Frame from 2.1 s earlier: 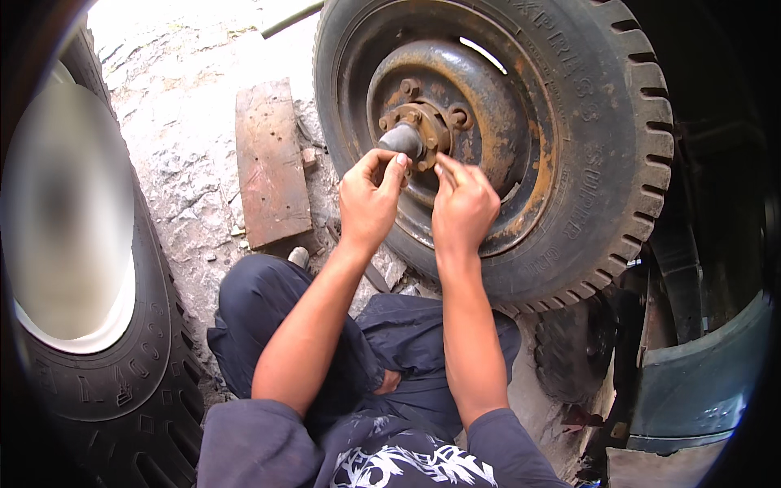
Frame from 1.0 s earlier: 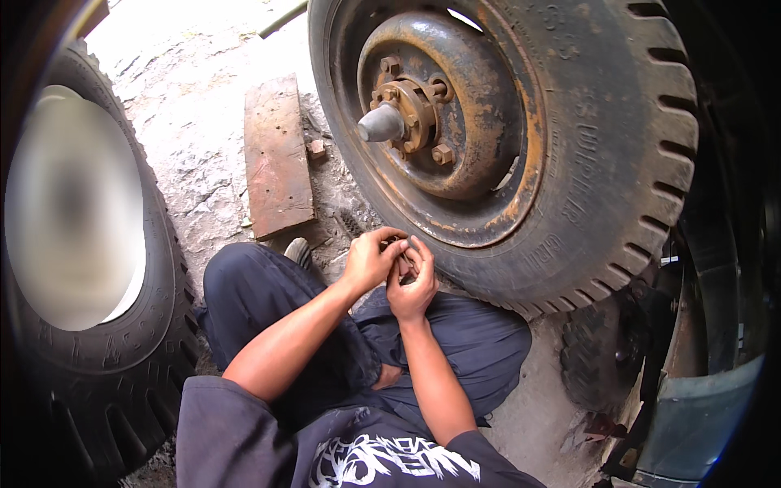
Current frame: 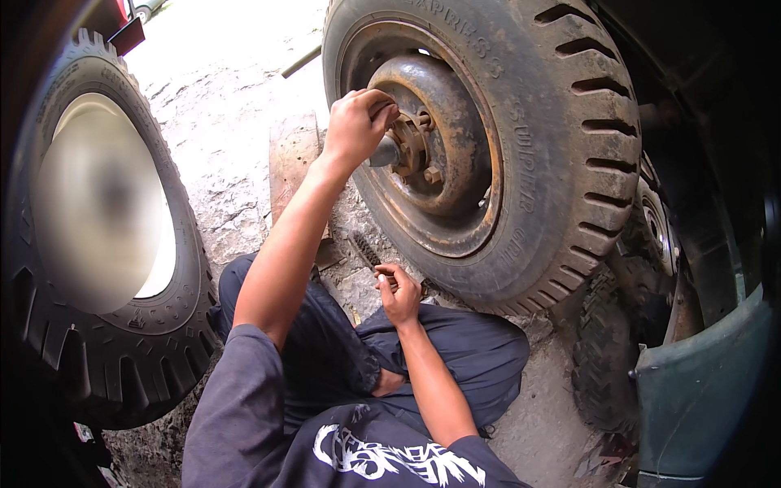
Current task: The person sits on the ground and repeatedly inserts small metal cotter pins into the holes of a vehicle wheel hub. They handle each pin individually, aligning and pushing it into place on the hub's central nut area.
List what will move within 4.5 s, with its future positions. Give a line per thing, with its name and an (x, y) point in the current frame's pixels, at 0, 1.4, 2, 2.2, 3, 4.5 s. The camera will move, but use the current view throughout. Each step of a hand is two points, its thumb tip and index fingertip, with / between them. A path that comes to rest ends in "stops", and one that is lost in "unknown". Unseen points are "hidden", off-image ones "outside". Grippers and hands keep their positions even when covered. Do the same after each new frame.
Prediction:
left hand: (392, 107)/(385, 101) (375, 131)/(406, 116) (380, 134)/(405, 116) (376, 132)/(405, 115) (378, 132)/(405, 115) (421, 139)/(395, 114)
right hand: (382, 274)/(379, 267) (374, 285)/(370, 281) stops

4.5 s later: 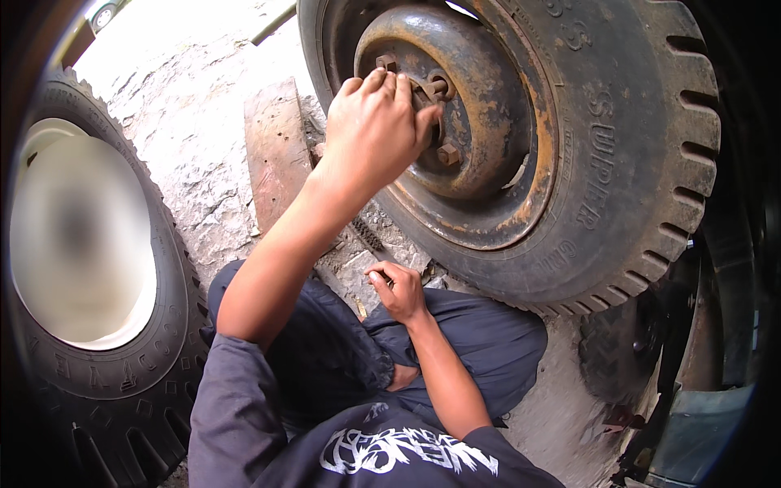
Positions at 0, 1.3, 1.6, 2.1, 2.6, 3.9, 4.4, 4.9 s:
left hand: (430, 108)/(395, 77) (439, 132)/(397, 72) (435, 127)/(395, 69) (439, 134)/(403, 67) (433, 135)/(402, 71) (432, 128)/(394, 74) (434, 121)/(396, 67) (445, 133)/(400, 68)

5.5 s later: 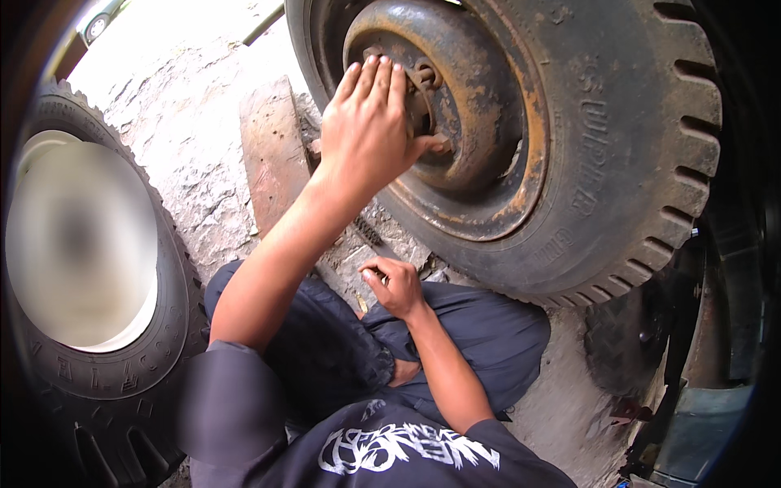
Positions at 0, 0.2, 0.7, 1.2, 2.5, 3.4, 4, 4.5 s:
left hand: (438, 136)/(394, 64) (446, 151)/(402, 77) (445, 145)/(409, 79) (444, 163)/(419, 100) (422, 160)/(417, 100) (421, 126)/(428, 106) (394, 94)/(380, 75) (345, 74)/(337, 67)

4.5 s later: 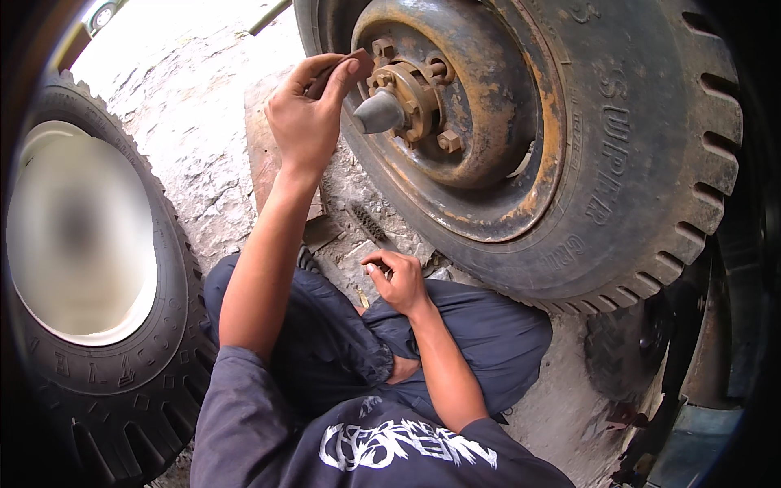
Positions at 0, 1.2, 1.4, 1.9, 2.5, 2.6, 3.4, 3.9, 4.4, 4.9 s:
small folded piece of reddish-brown sandpaper: (358, 65) (375, 70) (379, 60) (387, 58) (390, 62) (409, 67) (406, 61) hidden hidden hidden
left hand: (353, 65)/(345, 57) (391, 68)/(382, 57) (397, 65)/(387, 50) (401, 59)/(390, 48) (398, 62)/(394, 54) (406, 65)/(401, 57) (405, 59)/(403, 51) (411, 60)/(411, 52) (402, 62)/(401, 54) (411, 61)/(412, 54)

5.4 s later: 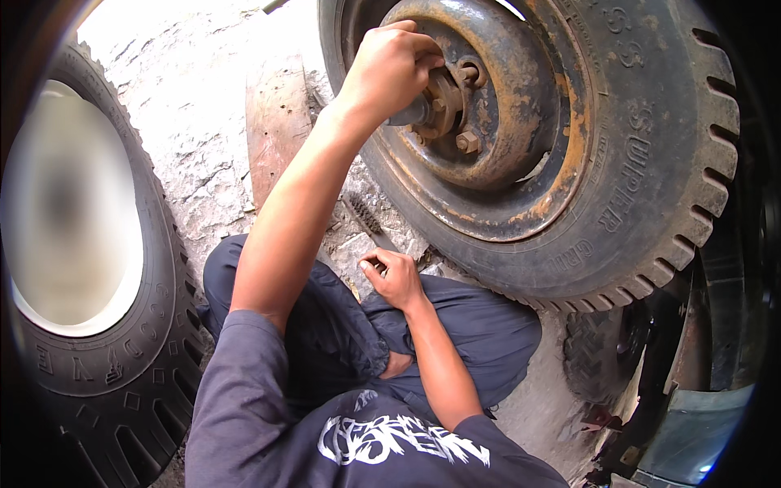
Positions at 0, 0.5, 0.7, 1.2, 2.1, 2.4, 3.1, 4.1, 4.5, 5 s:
left hand: (438, 59)/(439, 52) (434, 63)/(430, 54) (436, 60)/(432, 50) (431, 62)/(424, 51) (436, 66)/(433, 56) (438, 71)/(437, 59) (441, 66)/(442, 54) (432, 62)/(423, 49) stops

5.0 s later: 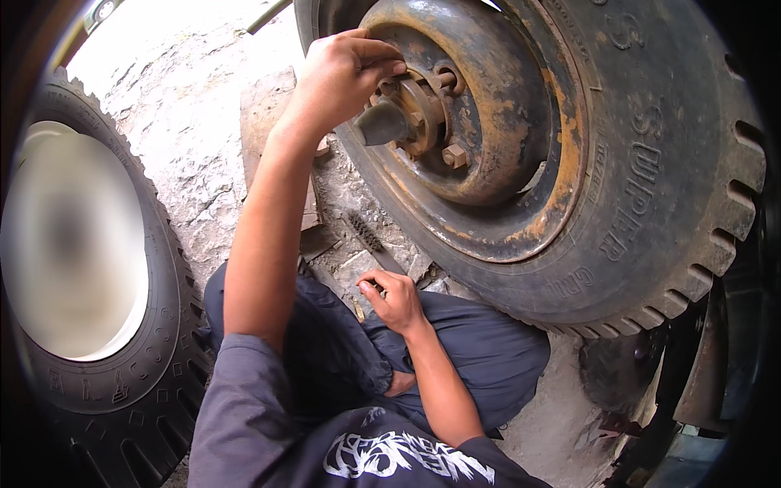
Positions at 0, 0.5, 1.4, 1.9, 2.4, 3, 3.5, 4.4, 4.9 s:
small folded piece of reddish-brown sandpaper: hidden hidden (292, 146) (376, 234) (388, 246) (393, 245) (388, 256) (392, 259) (391, 249)
left hand: (398, 65)/(394, 53) (392, 63)/(385, 51) (298, 161)/(294, 147) (367, 237)/(368, 233) (384, 246)/(376, 243) (383, 262)/(384, 261) (377, 281)/(385, 274) (383, 280)/(391, 276) (380, 265)/(382, 263)
right hand: (361, 283)/(361, 280) (357, 282)/(359, 278) (361, 276)/(360, 276) (360, 272)/(361, 264) (382, 255)/(384, 246) (393, 247)/(394, 234) (391, 249)/(390, 240) (409, 244)/(397, 235) (394, 249)/(400, 232)

